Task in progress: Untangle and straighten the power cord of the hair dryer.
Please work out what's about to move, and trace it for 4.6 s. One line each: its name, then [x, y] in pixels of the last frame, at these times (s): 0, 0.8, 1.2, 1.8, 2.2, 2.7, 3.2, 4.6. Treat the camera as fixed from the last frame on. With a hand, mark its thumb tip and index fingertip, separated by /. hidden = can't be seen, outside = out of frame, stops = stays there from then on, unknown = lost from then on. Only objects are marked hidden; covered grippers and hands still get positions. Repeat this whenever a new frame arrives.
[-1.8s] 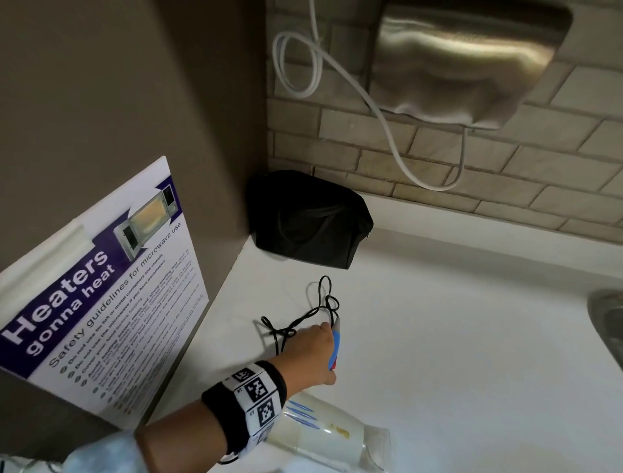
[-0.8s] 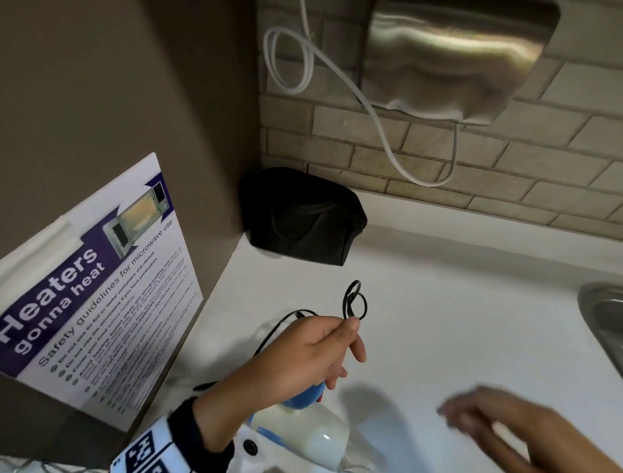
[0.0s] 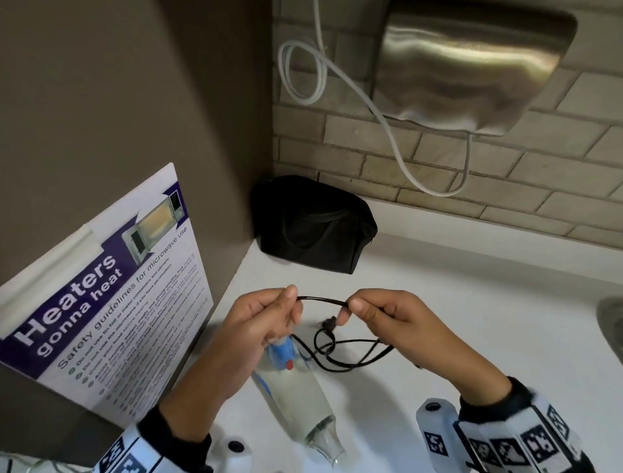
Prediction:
white and blue hair dryer: [294, 392] [302, 376] [307, 378] [356, 407] [351, 411] stops
black power cord: [333, 336] [356, 295] [351, 296] [330, 309] [326, 305] [306, 300] [336, 311] [326, 318]
left hand: [295, 289]/[295, 333] [254, 285]/[218, 327] [233, 302]/[214, 337] [289, 333]/[301, 345] [298, 297]/[311, 315] [221, 299]/[229, 298] [312, 315]/[310, 286] [307, 316]/[312, 303]
right hand: [352, 298]/[339, 321] [380, 293]/[378, 310] [390, 287]/[389, 304] [355, 299]/[358, 315] [344, 307]/[345, 322] [375, 305]/[379, 323] [365, 312]/[365, 325] [362, 323]/[356, 329]

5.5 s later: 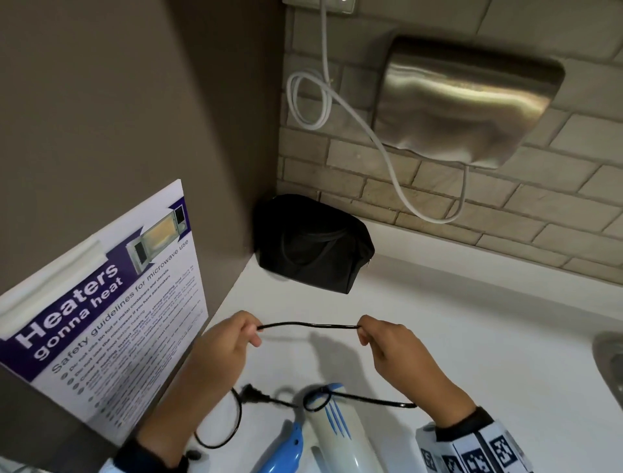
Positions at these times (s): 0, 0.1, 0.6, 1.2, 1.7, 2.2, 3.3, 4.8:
black power cord: [310, 325] [322, 328] [302, 311] [336, 315] [298, 305] [319, 317] [319, 331] [319, 345]
left hand: [253, 322]/[264, 331] [282, 331]/[293, 344] [233, 326]/[247, 320] [310, 316]/[318, 339] [239, 296]/[249, 317] [298, 301]/[306, 321] [316, 331]/[321, 328] [299, 326]/[305, 341]
right hand: [378, 339]/[366, 343] [370, 336]/[357, 339] [363, 322]/[370, 344] [361, 322]/[358, 339] [358, 315]/[360, 342] [331, 333]/[331, 357] [334, 335]/[337, 338] [345, 352]/[344, 350]

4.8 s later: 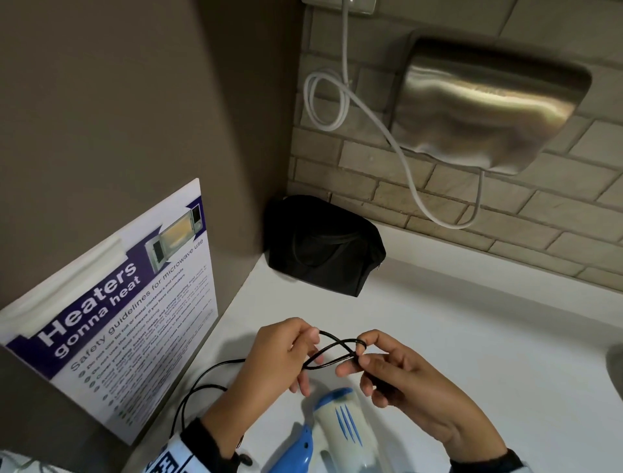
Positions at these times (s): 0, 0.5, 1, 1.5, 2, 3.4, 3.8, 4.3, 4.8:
black power cord: [333, 349] [317, 352] [336, 328] [210, 379] [319, 296] [339, 324] [338, 295] [333, 294] [311, 339]
left hand: [312, 329]/[318, 344] [289, 332]/[292, 340] [310, 323]/[319, 331] [328, 322]/[333, 338] [283, 286]/[300, 302] [273, 333]/[281, 332] [306, 309]/[316, 310] [307, 338]/[313, 318] [287, 371]/[290, 367]
right hand: [360, 358]/[358, 355] [374, 355]/[387, 360] [381, 324]/[366, 338] [339, 328]/[321, 314] [358, 312]/[359, 328] [482, 356]/[468, 366] [460, 370]/[463, 369] [448, 379]/[446, 374] [433, 380]/[435, 361]

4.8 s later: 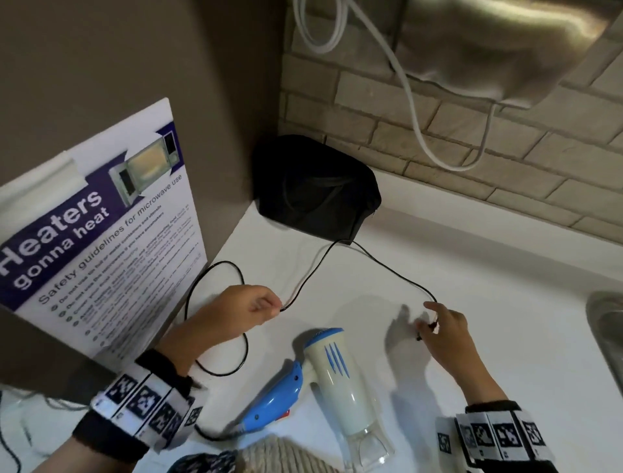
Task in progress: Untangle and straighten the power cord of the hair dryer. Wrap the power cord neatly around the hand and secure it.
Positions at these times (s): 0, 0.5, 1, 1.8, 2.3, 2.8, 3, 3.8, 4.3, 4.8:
white and blue hair dryer: [337, 386] [320, 395] [335, 391] [342, 391] [343, 393] [335, 387] [316, 380] [317, 374] [321, 369] [324, 367]
black power cord: [302, 283] [269, 317] [286, 301] [268, 306] [313, 289] [336, 235] [331, 249] [319, 276] [342, 233] [314, 236]
left hand: [277, 313]/[280, 309] [274, 431]/[274, 379] [275, 356]/[290, 340] [257, 247]/[275, 242] [296, 255]/[313, 262] [278, 243]/[280, 193] [267, 228]/[259, 178] [249, 202]/[248, 183] [289, 205]/[297, 201] [333, 281]/[348, 264]
right hand: [420, 322]/[423, 305] [305, 355]/[294, 323] [299, 360]/[291, 326] [307, 331]/[302, 293] [336, 254]/[335, 259] [365, 253]/[367, 258] [360, 271]/[360, 276] [403, 310]/[389, 325] [389, 230]/[360, 240] [353, 139]/[342, 147]

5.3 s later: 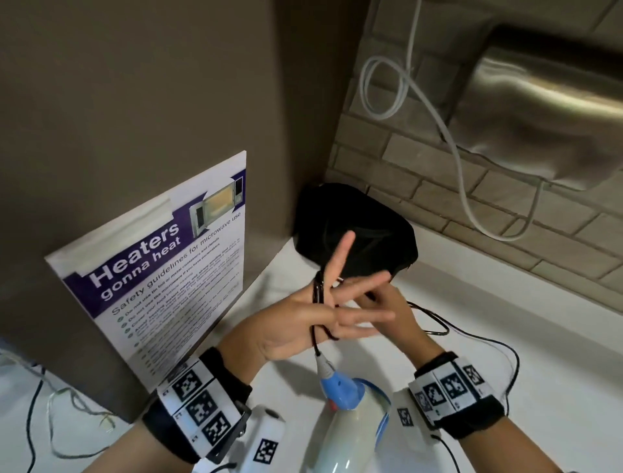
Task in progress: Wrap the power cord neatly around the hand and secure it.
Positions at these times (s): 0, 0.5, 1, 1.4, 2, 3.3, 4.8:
white and blue hair dryer: [350, 424] [341, 416] [343, 417] [346, 419] [345, 417] [344, 421] [352, 419]
black power cord: [320, 297] [322, 302] [317, 302] [344, 329] [317, 296] [333, 335] [325, 325]
left hand: [344, 327]/[363, 239] [309, 277]/[309, 242] [328, 269]/[324, 240] [352, 284]/[389, 315] [346, 307]/[364, 251] [356, 343]/[390, 336] [346, 320]/[373, 316]
right hand: [345, 290]/[345, 298] [363, 337]/[355, 336] [350, 326]/[347, 329] [347, 261]/[350, 265] [348, 321]/[329, 324] [346, 282]/[346, 291] [363, 297]/[347, 303]

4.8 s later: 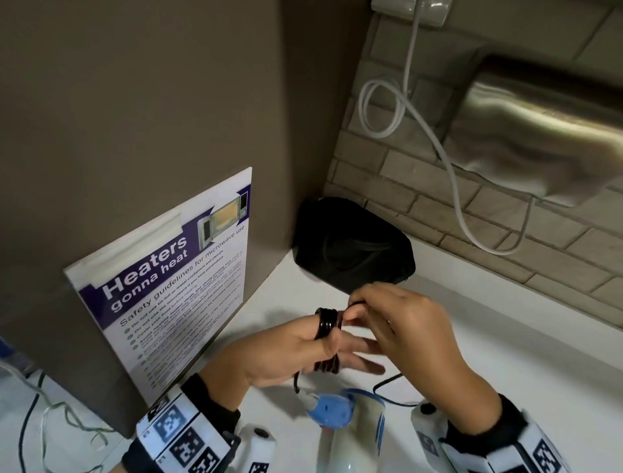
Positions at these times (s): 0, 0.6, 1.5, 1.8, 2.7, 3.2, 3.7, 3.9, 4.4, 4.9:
black power cord: [328, 336] [333, 339] [327, 326] [313, 308] [335, 350] [329, 335] [311, 313] [301, 307] [320, 322] [330, 343]
left hand: [348, 332]/[374, 328] [362, 328]/[389, 333] [343, 290]/[374, 308] [327, 294]/[333, 262] [362, 330]/[386, 346] [355, 327]/[388, 324] [333, 309]/[335, 263] [316, 299]/[311, 259] [333, 300]/[335, 272] [343, 305]/[353, 346]
right hand: [364, 309]/[349, 315] [350, 315]/[343, 317] [351, 311]/[345, 334] [348, 375]/[335, 374] [351, 291]/[349, 297] [364, 292]/[348, 322] [328, 353]/[316, 363] [346, 365]/[335, 372] [368, 312]/[355, 324] [341, 293]/[336, 310]

